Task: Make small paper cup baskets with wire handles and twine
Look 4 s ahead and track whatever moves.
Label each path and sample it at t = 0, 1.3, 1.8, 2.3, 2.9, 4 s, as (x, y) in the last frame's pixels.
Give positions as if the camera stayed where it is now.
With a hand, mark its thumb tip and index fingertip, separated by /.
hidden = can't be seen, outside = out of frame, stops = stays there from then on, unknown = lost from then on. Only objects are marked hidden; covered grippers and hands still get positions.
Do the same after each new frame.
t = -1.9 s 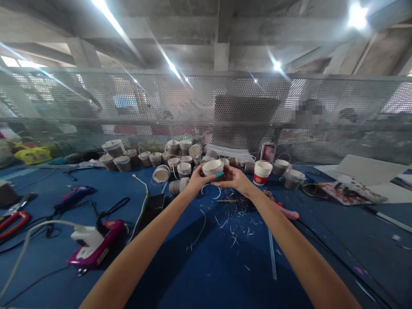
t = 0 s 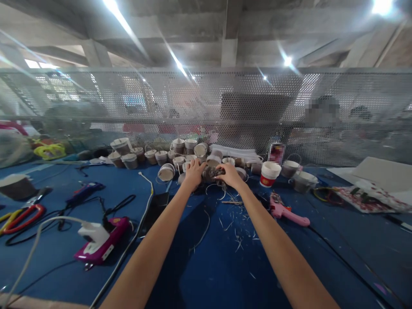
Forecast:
grey-wrapped paper cup with cardboard insert: (207, 173) (217, 172) (215, 180) (211, 182) stops
white-rimmed paper cup basket: (165, 173) (165, 173) (165, 173) (165, 173) (166, 172) (216, 162)
tangled bundle of twine: (214, 174) (240, 174) (239, 176) (234, 182) (231, 186) (231, 186)
left hand: (202, 176)/(207, 163) (214, 173)/(218, 162) (212, 183)/(213, 168) (201, 185)/(206, 172) (164, 174)/(162, 163) unknown
right hand: (216, 177)/(216, 170) (239, 160)/(245, 159) (241, 164)/(243, 161) (231, 168)/(232, 167) (232, 159)/(233, 162) (217, 162)/(215, 150)

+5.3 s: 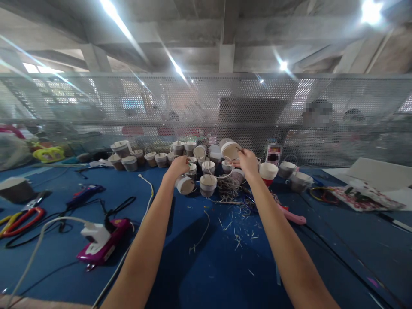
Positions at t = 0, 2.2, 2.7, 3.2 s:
white-rimmed paper cup basket: (230, 151) (248, 164) (243, 165) (244, 166)
right hand: (238, 152)/(234, 151) (258, 158)/(254, 159) (251, 162)/(247, 159) (250, 159)/(248, 159)

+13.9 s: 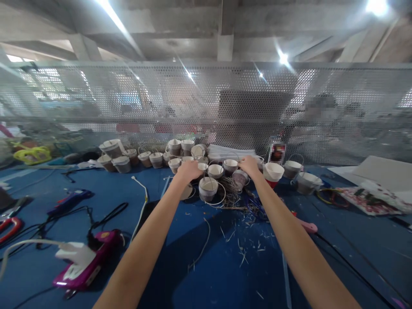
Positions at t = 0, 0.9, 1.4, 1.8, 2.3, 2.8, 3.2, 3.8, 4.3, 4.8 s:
grey-wrapped paper cup with cardboard insert: (208, 189) (208, 189) (208, 189) (208, 189) (208, 189) (208, 189) (211, 187) (212, 183) (217, 170) (217, 163)
paper cup with cardboard disc: (187, 191) (187, 191) (181, 189) (180, 192) (176, 192) (183, 197) (188, 203) stops
curved white wire handle: (216, 194) (216, 194) (216, 194) (216, 194) (216, 194) (216, 191) (225, 190) (251, 175) (215, 201) (215, 201)
left hand: (201, 172)/(197, 170) (200, 172)/(195, 171) (188, 177)/(189, 170) (183, 188)/(184, 182) (173, 186)/(182, 180) (182, 191)/(186, 181) (203, 194)/(212, 172) (210, 192)/(218, 171) (218, 179)/(227, 157) (221, 174)/(226, 149)
right hand: (239, 164)/(239, 164) (221, 149)/(221, 147) (225, 150)/(225, 147) (240, 195)/(238, 188) (222, 189)/(224, 187) (226, 185)/(224, 186) (231, 179)/(230, 179) (254, 173)/(255, 174) (237, 186)/(239, 180) (232, 176)/(227, 179)

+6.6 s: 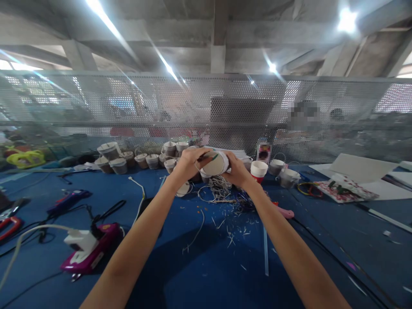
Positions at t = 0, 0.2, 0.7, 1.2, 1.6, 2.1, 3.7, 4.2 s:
grey-wrapped paper cup with cardboard insert: (214, 163) (216, 165) (218, 165) (227, 159) (219, 160) (225, 157) (232, 171) (214, 157)
left hand: (212, 158)/(213, 152) (212, 158)/(216, 153) (216, 160)/(218, 149) (213, 174)/(221, 160) (215, 172)/(221, 166) (225, 176)/(230, 162) (228, 179)/(230, 157) (208, 152)/(213, 155)
right hand: (220, 171)/(218, 153) (222, 170)/(219, 153) (225, 168)/(225, 153) (231, 163)/(234, 149) (226, 169)/(227, 154) (229, 166)/(231, 150) unknown

